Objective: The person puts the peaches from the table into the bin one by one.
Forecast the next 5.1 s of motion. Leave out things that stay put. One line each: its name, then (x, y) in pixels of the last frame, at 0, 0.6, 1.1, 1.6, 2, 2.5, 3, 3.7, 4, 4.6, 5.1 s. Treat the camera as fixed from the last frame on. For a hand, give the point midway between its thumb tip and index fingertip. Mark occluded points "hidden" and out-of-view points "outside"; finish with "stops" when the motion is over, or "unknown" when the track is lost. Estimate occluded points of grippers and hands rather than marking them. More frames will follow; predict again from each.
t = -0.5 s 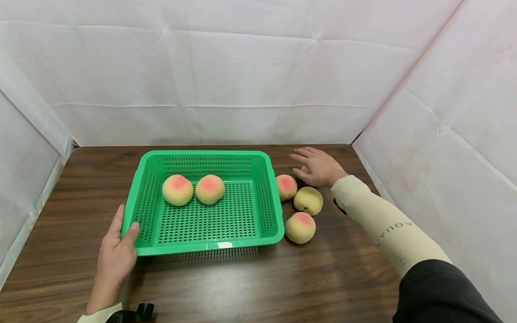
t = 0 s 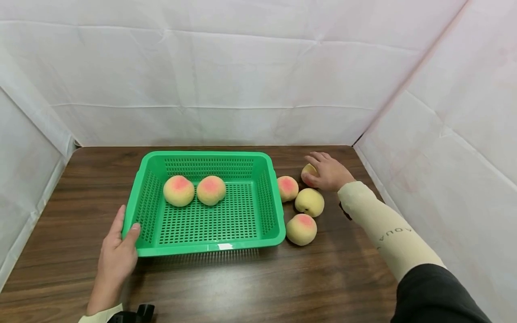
yellow and pink peach: (312, 173) (310, 174) (309, 174) (311, 173) (313, 170) (313, 167) (306, 161) (287, 154) (276, 152) (254, 152) (242, 151)
right hand: (304, 166) (300, 169) (302, 169) (304, 169) (306, 166) (304, 163) (296, 160) (279, 156) (268, 154) (247, 156) (234, 153)

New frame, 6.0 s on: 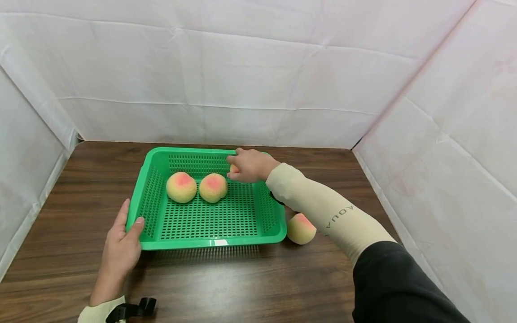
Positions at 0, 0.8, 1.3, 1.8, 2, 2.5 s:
yellow and pink peach: (238, 168) (239, 183) (239, 187) (240, 187) stops
right hand: (232, 171) (232, 186) (230, 189) (230, 188) (231, 185) (237, 178)

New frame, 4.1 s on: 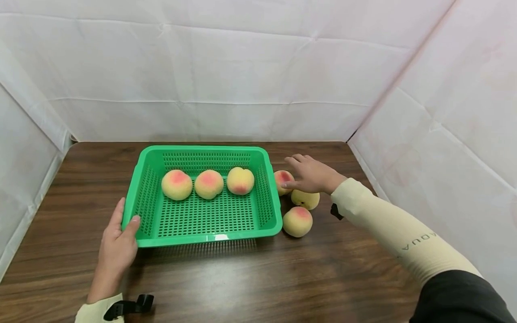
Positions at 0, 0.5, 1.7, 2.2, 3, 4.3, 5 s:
yellow peach: (305, 198) (303, 196) (304, 192) (308, 186) (307, 175) (256, 168) (225, 176)
right hand: (284, 172) (294, 187) (296, 189) (302, 185) (301, 176) (250, 169) (223, 180)

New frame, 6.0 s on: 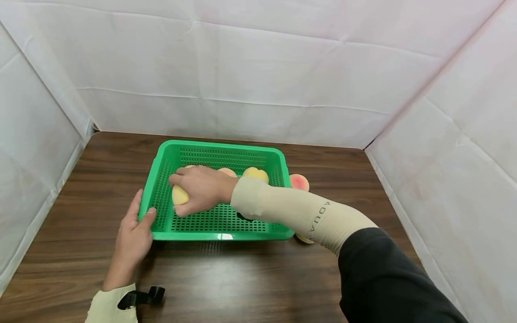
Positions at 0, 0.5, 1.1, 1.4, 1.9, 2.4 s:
yellow peach: (183, 195) (177, 204) (177, 211) (178, 213) (174, 216) (175, 215)
right hand: (183, 198) (173, 206) (172, 213) stops

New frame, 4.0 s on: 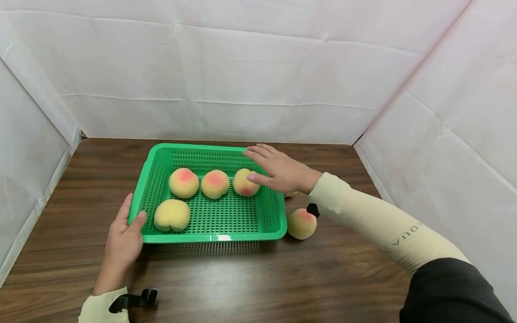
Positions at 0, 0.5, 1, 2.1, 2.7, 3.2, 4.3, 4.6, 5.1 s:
yellow and pink peach: (290, 193) (290, 193) (287, 183) (286, 183) (291, 176) (290, 168) (242, 177) (226, 185) (209, 201)
right hand: (248, 164) (280, 156) (276, 176) (276, 181) (284, 174) (284, 169) (235, 178) (219, 187) (206, 204)

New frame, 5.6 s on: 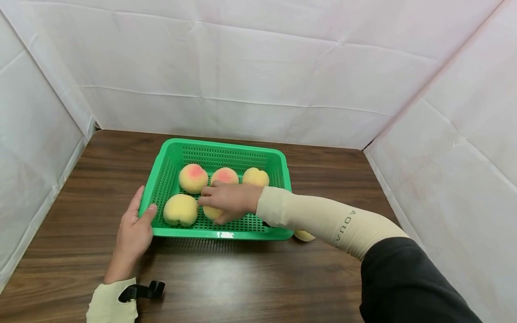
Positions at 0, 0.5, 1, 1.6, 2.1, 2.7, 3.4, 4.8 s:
yellow and pink peach: (305, 235) (305, 235) (305, 235) (305, 235) (305, 235) (305, 235) (314, 230) (320, 220)
right hand: (213, 213) (213, 220) (213, 219) (214, 208) (249, 191) (290, 184) (297, 207) (305, 211)

